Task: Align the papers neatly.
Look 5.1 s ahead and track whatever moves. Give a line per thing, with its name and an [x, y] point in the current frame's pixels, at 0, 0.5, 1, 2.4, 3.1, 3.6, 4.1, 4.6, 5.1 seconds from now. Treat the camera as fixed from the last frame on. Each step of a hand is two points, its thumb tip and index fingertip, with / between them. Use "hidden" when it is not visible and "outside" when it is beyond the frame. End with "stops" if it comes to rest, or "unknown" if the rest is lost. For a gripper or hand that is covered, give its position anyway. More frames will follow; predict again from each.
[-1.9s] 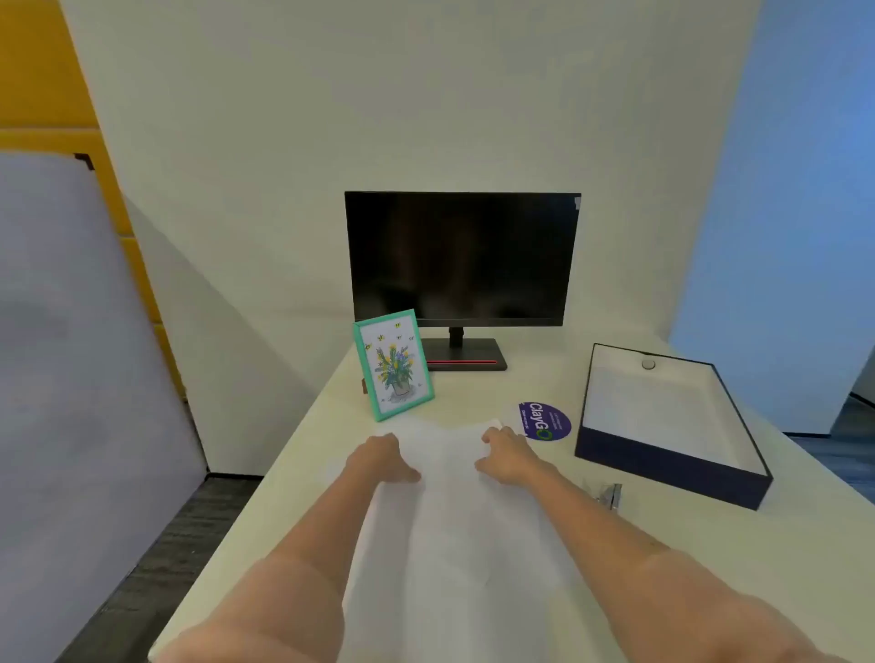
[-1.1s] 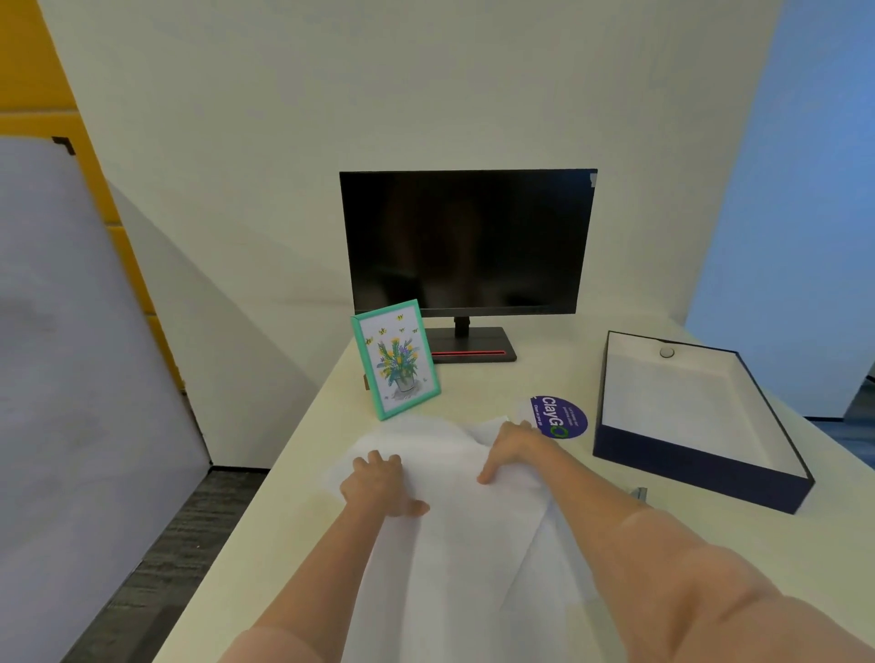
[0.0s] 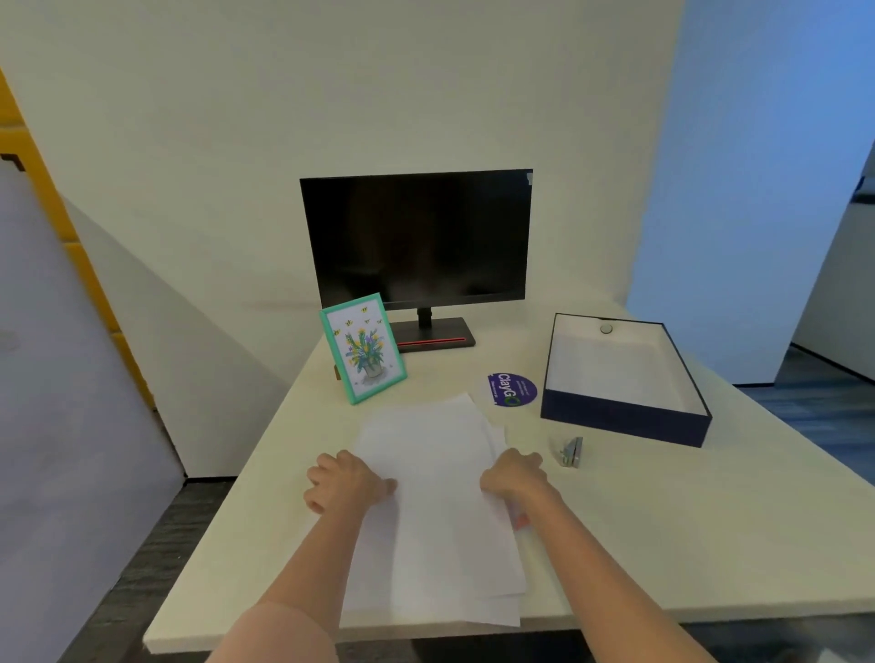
stack of white paper: [431, 499] [431, 502] [430, 500] [415, 493] [418, 501] [429, 499] [422, 364] [413, 386] [411, 385]
left hand: [393, 479]/[342, 465] [393, 480]/[338, 464] [393, 481]/[342, 464] [363, 452]/[345, 455] [364, 477]/[330, 461] [380, 468]/[336, 459] [361, 345]/[353, 340] [361, 328]/[296, 264] [340, 318]/[342, 269]
right hand: [493, 479]/[505, 468] [480, 477]/[493, 474] [484, 473]/[496, 468] [472, 467]/[470, 466] [462, 471]/[471, 468] [481, 461]/[486, 452] [472, 356]/[463, 334] [468, 308]/[486, 241] [472, 310]/[451, 272]

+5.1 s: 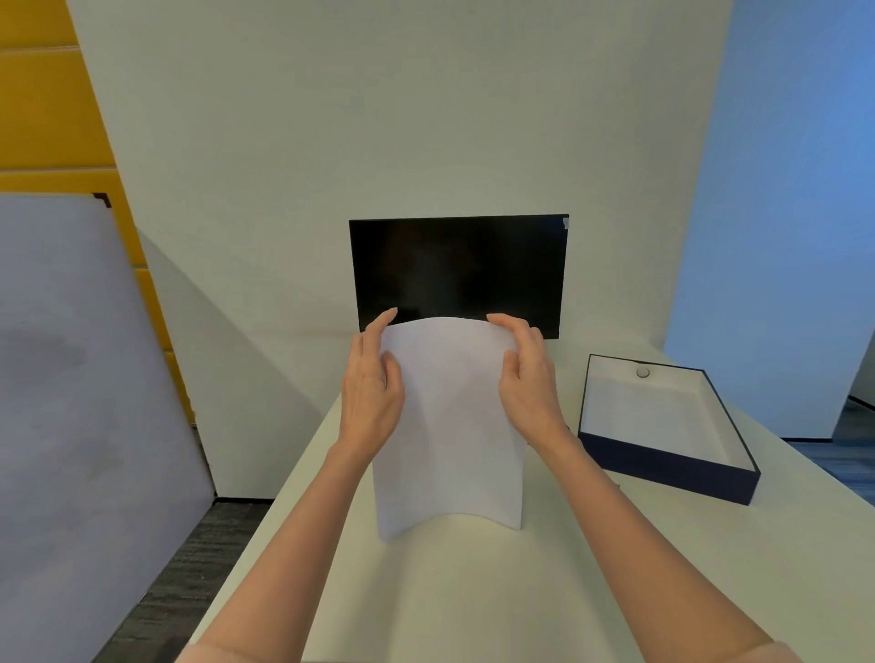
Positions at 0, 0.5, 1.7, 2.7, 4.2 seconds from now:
stack of white paper: [450, 421] [447, 421] [463, 455] [460, 440] [461, 432]
left hand: [386, 354]/[391, 308] [401, 385]/[388, 359] [377, 410]/[362, 357] [394, 397]/[393, 382] [396, 369]/[400, 323]
right hand: [512, 351]/[492, 315] [514, 357]/[497, 317] [554, 404]/[568, 355] [560, 406]/[547, 395] [530, 360]/[515, 324]

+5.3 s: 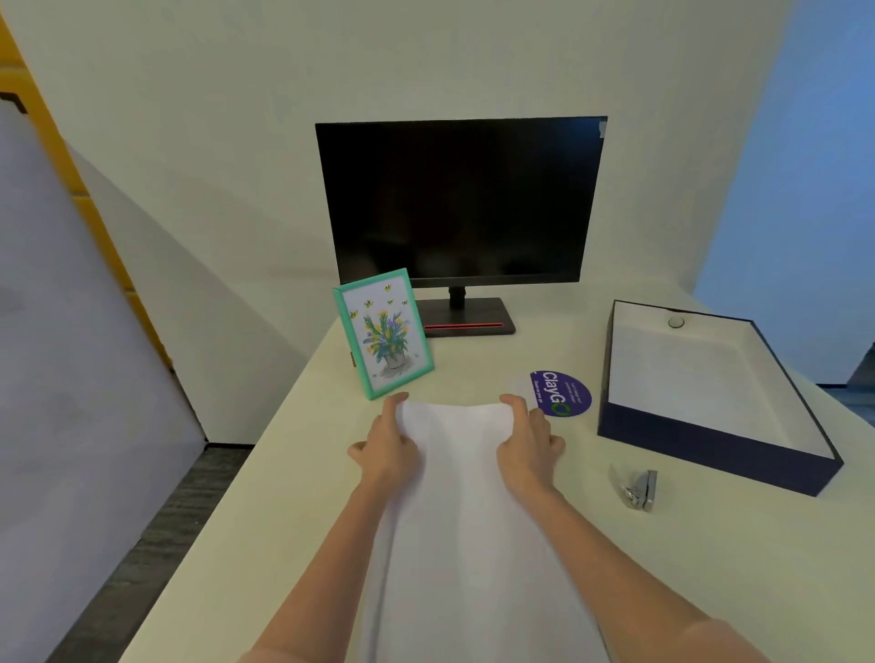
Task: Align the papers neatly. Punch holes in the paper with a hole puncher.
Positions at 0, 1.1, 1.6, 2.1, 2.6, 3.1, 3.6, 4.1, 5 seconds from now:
stack of white paper: [462, 513] [481, 522] [481, 521] [480, 508] stops
small metal hole puncher: [640, 489] hidden [520, 396] [423, 376] [431, 390] [413, 399] [408, 397] [410, 398] [409, 405]
left hand: [393, 443]/[405, 396] [390, 447]/[389, 445] stops
right hand: [526, 447]/[506, 398] [603, 465]/[637, 437] [504, 386]/[517, 388] [428, 389]/[413, 366] [441, 405]/[423, 381] [418, 408]/[407, 390] [412, 400]/[402, 388] [413, 402]/[403, 388] [402, 402]/[406, 396]

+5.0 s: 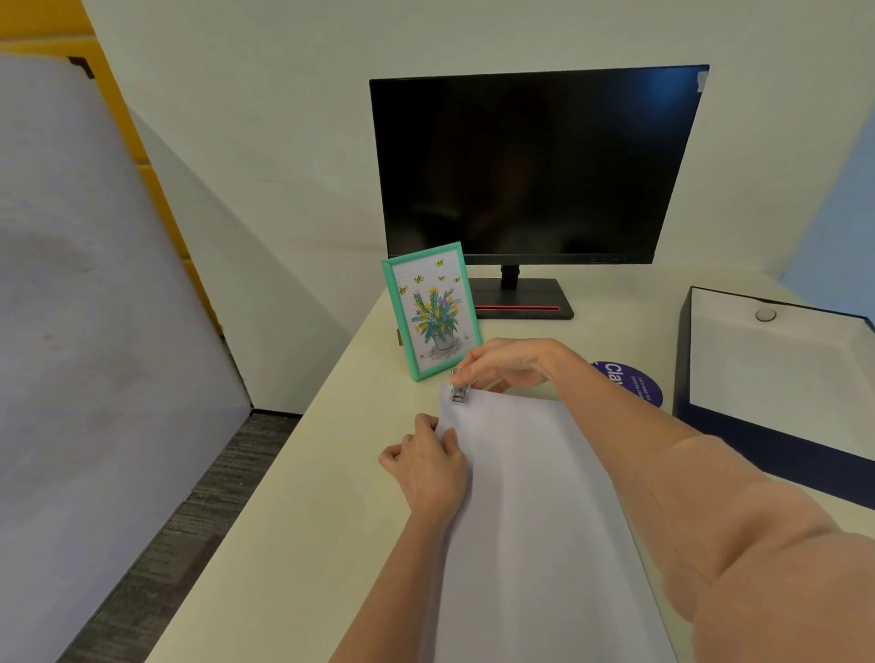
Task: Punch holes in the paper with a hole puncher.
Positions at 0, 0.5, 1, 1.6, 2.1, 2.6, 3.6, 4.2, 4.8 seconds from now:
small metal hole puncher: [459, 390] [459, 384] [465, 384] [504, 393] [512, 396] [512, 397] [511, 396] [513, 395] [560, 399]
right hand: [452, 386]/[456, 379] [457, 392]/[453, 375] [461, 388]/[459, 377] [495, 393]/[491, 384] [506, 386]/[505, 385] [501, 386]/[503, 386] [504, 397]/[502, 385] [501, 391]/[502, 385] [549, 394]/[544, 387]

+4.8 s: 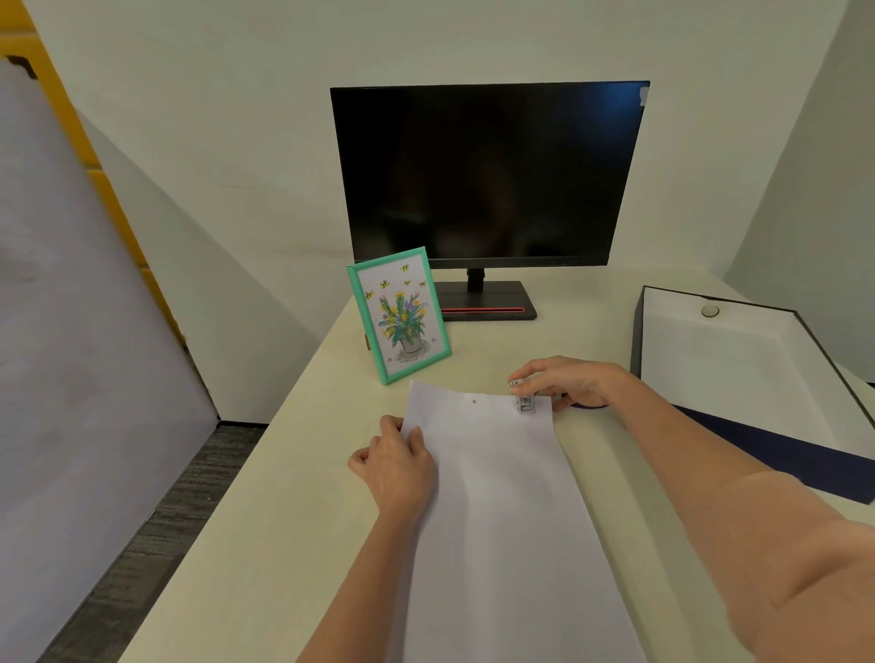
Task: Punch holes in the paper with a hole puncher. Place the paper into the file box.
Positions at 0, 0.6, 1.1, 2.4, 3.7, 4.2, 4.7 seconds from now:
stack of white paper: [495, 510] [496, 511] [496, 511] [493, 517] [509, 410] [501, 398] [589, 390]
small metal hole puncher: [524, 396] [525, 398] [525, 401] hidden hidden [660, 499] [660, 499]
left hand: [403, 430]/[402, 430] [403, 430]/[403, 430] [403, 429]/[402, 431] [405, 431]/[408, 431] [415, 329]/[402, 307] [423, 436]/[411, 421] [457, 326]/[451, 316]
right hand: [513, 392]/[509, 385] [516, 394]/[515, 386] [510, 393]/[517, 386] [592, 454]/[619, 454] [596, 348]/[592, 325] [575, 443]/[587, 407] [681, 288]/[669, 257]

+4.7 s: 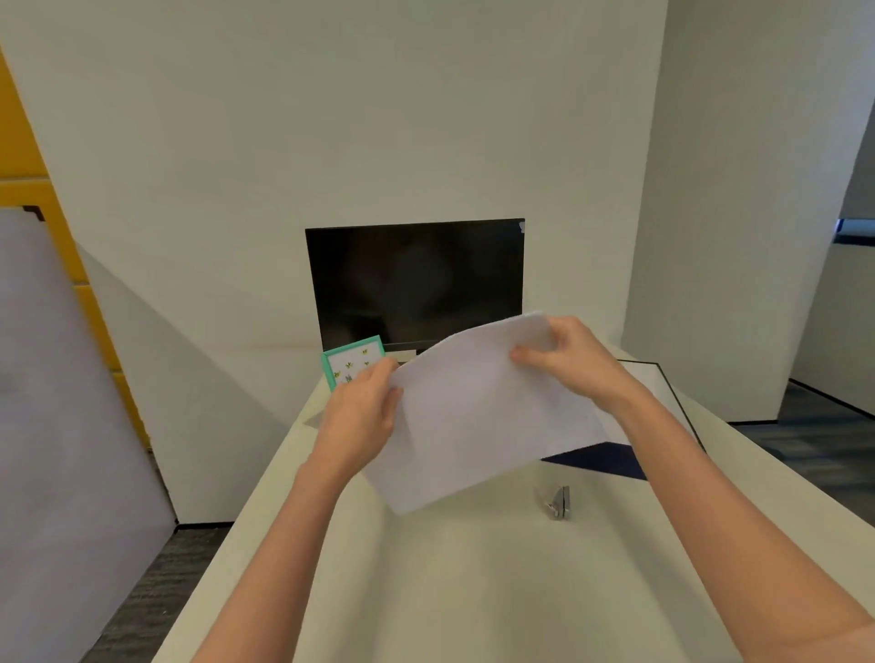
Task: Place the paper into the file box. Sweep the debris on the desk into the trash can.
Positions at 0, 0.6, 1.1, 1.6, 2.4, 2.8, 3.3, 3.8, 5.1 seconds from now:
stack of white paper: [476, 413] [453, 480] [454, 485] [510, 364] [614, 395] [612, 413] stops
left hand: [396, 383]/[393, 377] [379, 452]/[361, 432] [445, 429]/[448, 387] [461, 344]/[457, 335] [577, 395]/[573, 374] [564, 427]/[565, 414] [530, 397]/[521, 385] [381, 468]/[368, 457] [368, 466]/[360, 454]
right hand: [512, 350]/[504, 334] [540, 460]/[532, 435] [542, 460]/[533, 438] [585, 424]/[621, 413] [667, 415]/[668, 411] [660, 442]/[667, 418] [603, 418]/[604, 394] [478, 479]/[483, 455] [422, 465]/[406, 458]

